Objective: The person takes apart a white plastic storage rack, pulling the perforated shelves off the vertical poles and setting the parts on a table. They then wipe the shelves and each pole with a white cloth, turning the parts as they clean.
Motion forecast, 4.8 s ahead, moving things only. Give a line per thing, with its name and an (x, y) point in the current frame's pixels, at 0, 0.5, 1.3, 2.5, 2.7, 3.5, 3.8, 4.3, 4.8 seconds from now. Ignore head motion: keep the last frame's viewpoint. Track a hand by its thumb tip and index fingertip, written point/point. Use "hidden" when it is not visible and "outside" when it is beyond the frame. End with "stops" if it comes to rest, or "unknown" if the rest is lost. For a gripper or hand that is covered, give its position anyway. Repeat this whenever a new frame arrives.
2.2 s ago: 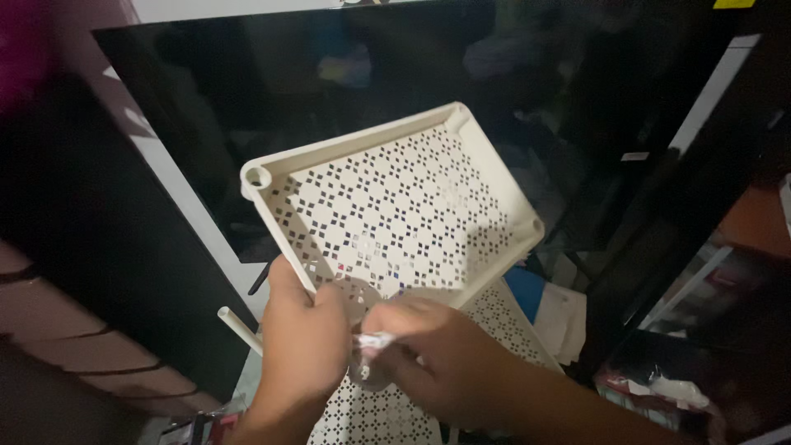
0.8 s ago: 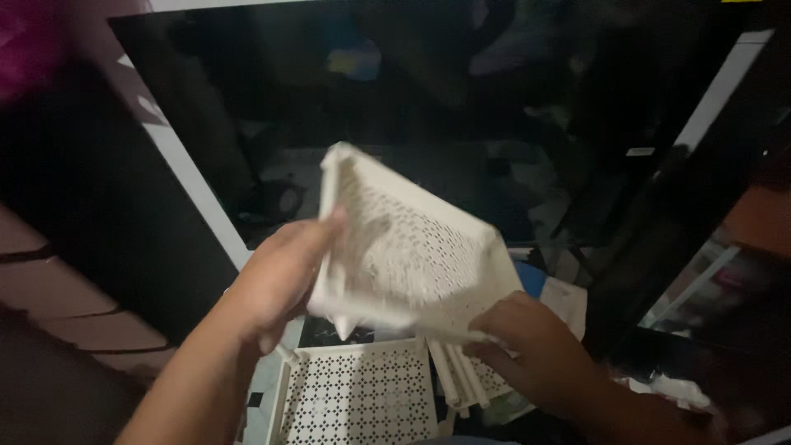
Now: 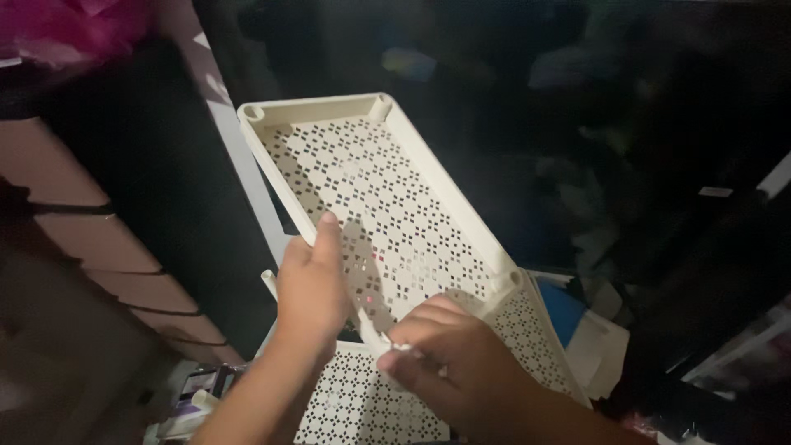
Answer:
white perforated plastic shelf: (381, 222) (374, 228) (390, 228) (430, 260) (433, 260) (455, 270) (451, 274) (468, 273) (479, 273)
white cloth: (393, 347) (396, 349) (433, 179) (427, 217) (422, 220) (403, 182) (401, 256) (397, 223) (412, 200)
left hand: (327, 217)/(342, 249) (309, 217)/(328, 246) (307, 229)/(330, 226) (353, 255)/(371, 251) (357, 255)/(374, 249) (372, 253)/(391, 249) (374, 261)/(393, 258) (384, 261)/(406, 254) (400, 260)/(410, 253)
right hand: (384, 350)/(422, 381) (394, 350)/(399, 365) (442, 177)/(439, 175) (429, 225)/(419, 210) (429, 230)/(426, 220) (415, 185)/(405, 175) (409, 258)/(401, 251) (405, 222)/(398, 219) (419, 202)/(413, 193)

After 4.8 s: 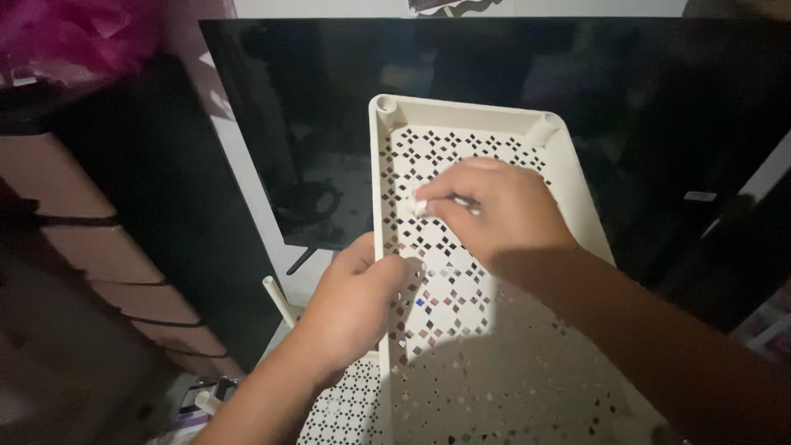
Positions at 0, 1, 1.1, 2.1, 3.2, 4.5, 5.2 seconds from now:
white perforated plastic shelf: (488, 278) (477, 268) (470, 268) (473, 249) (472, 279) (471, 289) (475, 297)
white cloth: (420, 206) hidden hidden (505, 215) (429, 345) (428, 375) hidden
left hand: (409, 266)/(418, 259) (396, 228)/(414, 267) (388, 229)/(402, 272) (395, 269)/(395, 244) (412, 277)/(397, 276) (410, 287)/(392, 282) (406, 242)/(402, 284)
right hand: (427, 209)/(421, 199) (415, 258)/(411, 256) (407, 295)/(402, 297) (512, 207)/(502, 226) (449, 376)/(441, 370) (446, 398)/(439, 391) (404, 383)/(411, 389)

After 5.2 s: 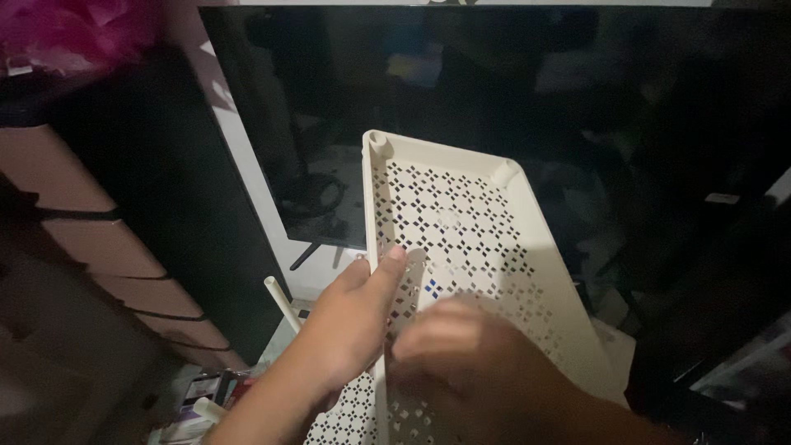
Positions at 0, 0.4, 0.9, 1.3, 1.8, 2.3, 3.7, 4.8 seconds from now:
white perforated plastic shelf: (470, 297) (475, 290) (481, 295) (477, 301) (479, 290) (470, 283) (473, 282) (481, 271)
white cloth: hidden hidden hidden hidden hidden (476, 306) hidden (452, 271)
left hand: (399, 241)/(396, 283) (412, 270)/(415, 279) (414, 292)/(410, 298) (424, 287)/(412, 309) (413, 282)/(412, 289) (406, 286)/(408, 279) (418, 256)/(401, 281) (410, 226)/(409, 291)
right hand: (396, 386)/(404, 392) outside outside outside (529, 317)/(532, 328) (488, 333)/(487, 334) (478, 364)/(472, 364) (432, 289)/(431, 288)

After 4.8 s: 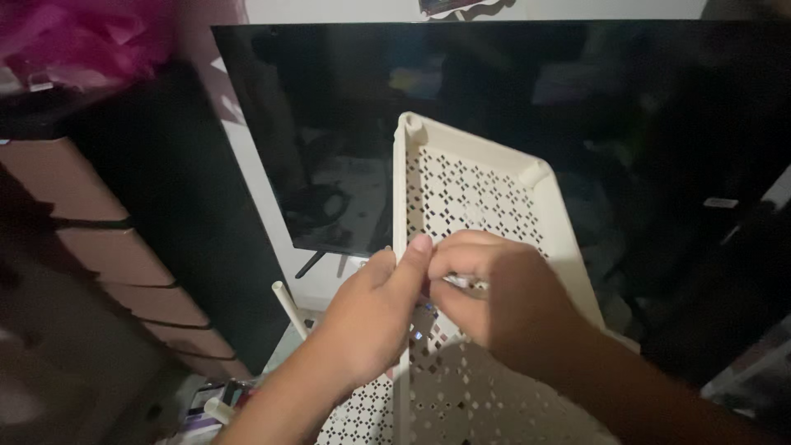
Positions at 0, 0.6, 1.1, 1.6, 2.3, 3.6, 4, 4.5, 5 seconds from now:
white perforated plastic shelf: (488, 284) (474, 296) (471, 305) (486, 308) (505, 283) (495, 291) (473, 257) (436, 230) (368, 259)
white cloth: (460, 283) hidden hidden hidden (527, 201) hidden (644, 244) (658, 224) (665, 279)
left hand: (419, 238)/(416, 301) (404, 255)/(395, 309) (413, 335)/(400, 320) (424, 338)/(408, 329) (442, 324)/(427, 296) (435, 322)/(420, 294) (406, 301)/(402, 262) (378, 289)/(378, 248) (334, 286)/(321, 278)
right hand: (439, 300)/(438, 299) (424, 438)/(437, 443) outside (541, 441)/(545, 444) (536, 209)/(532, 204) (580, 397)/(592, 409) (620, 304)/(613, 304) (645, 228)/(612, 232) (648, 315)/(655, 288)

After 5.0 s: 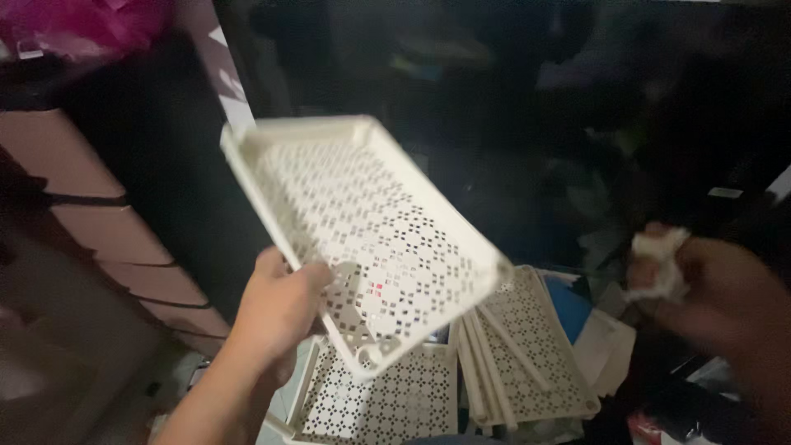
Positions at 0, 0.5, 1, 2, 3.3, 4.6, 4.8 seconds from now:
white perforated plastic shelf: (361, 241) (459, 242) (576, 277) (497, 317) (490, 325) stops
white cloth: (658, 263) (616, 354) (641, 375) hidden (404, 402) hidden hidden
white perforated shelf with poles: (377, 396) (377, 396) (377, 396) (363, 393) (343, 395) (339, 362) (345, 346)
white plastic pole: hidden hidden outside outside (415, 401) (424, 270) (423, 259)
white plastic pole: hidden hidden (459, 320) (438, 313) (419, 293) (433, 209) (440, 191)
left hand: (325, 268)/(312, 260) (422, 266)/(429, 283) (364, 365)/(363, 362) outside (350, 418)/(390, 408) (365, 372)/(367, 366) (371, 356)/(379, 354)
right hand: (640, 298)/(647, 272) (588, 320)/(583, 327) (629, 373)/(642, 368) (550, 412)/(570, 395) (407, 419)/(404, 412) (389, 264)/(397, 292) (382, 263)/(400, 297)

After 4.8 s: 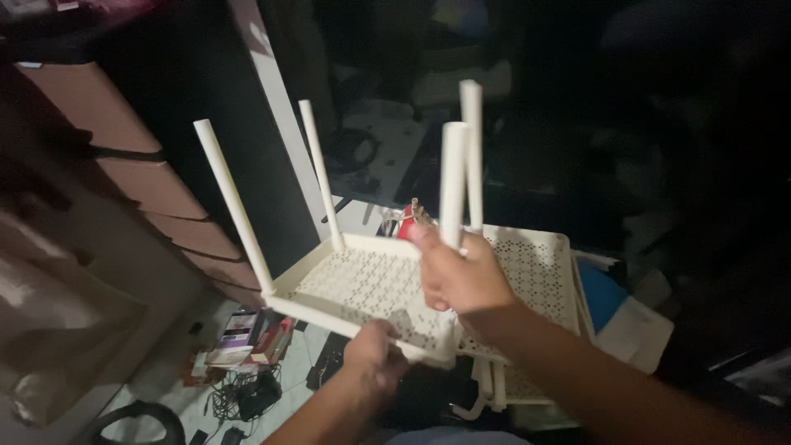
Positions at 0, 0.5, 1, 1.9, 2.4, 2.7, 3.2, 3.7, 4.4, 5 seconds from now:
white cloth: hidden (440, 245) (483, 232) hidden hidden hidden (492, 229) (529, 237) (540, 256) hidden
white perforated shelf with poles: (371, 297) (354, 262) (359, 258) (344, 307) (333, 314) (338, 327) (361, 304) (398, 308) (411, 307) (345, 306)
white plastic pole: (452, 229) (438, 172) (499, 125) (540, 255) (538, 308) (532, 296) hidden hidden hidden hidden
white plastic pole: (475, 173) (467, 124) (530, 137) (482, 213) (458, 212) (454, 215) (492, 196) (519, 159) (539, 145) (558, 296)
left hand: (391, 328)/(399, 328) (378, 289)/(392, 290) (366, 305)/(374, 307) (355, 349)/(356, 336) (343, 357)/(346, 346) (349, 365)/(353, 359) (368, 343)/(369, 332) (374, 339)/(396, 327) (367, 340)/(398, 336) (336, 339)/(360, 329)
right hand: (412, 230)/(427, 265) (403, 178)/(422, 211) (453, 141)/(468, 169) (503, 274)/(518, 269) (522, 295)/(520, 302) (533, 309)/(534, 308) (462, 231)/(471, 208) (475, 197)/(463, 195) (501, 198)/(484, 208) (558, 294)/(552, 309)

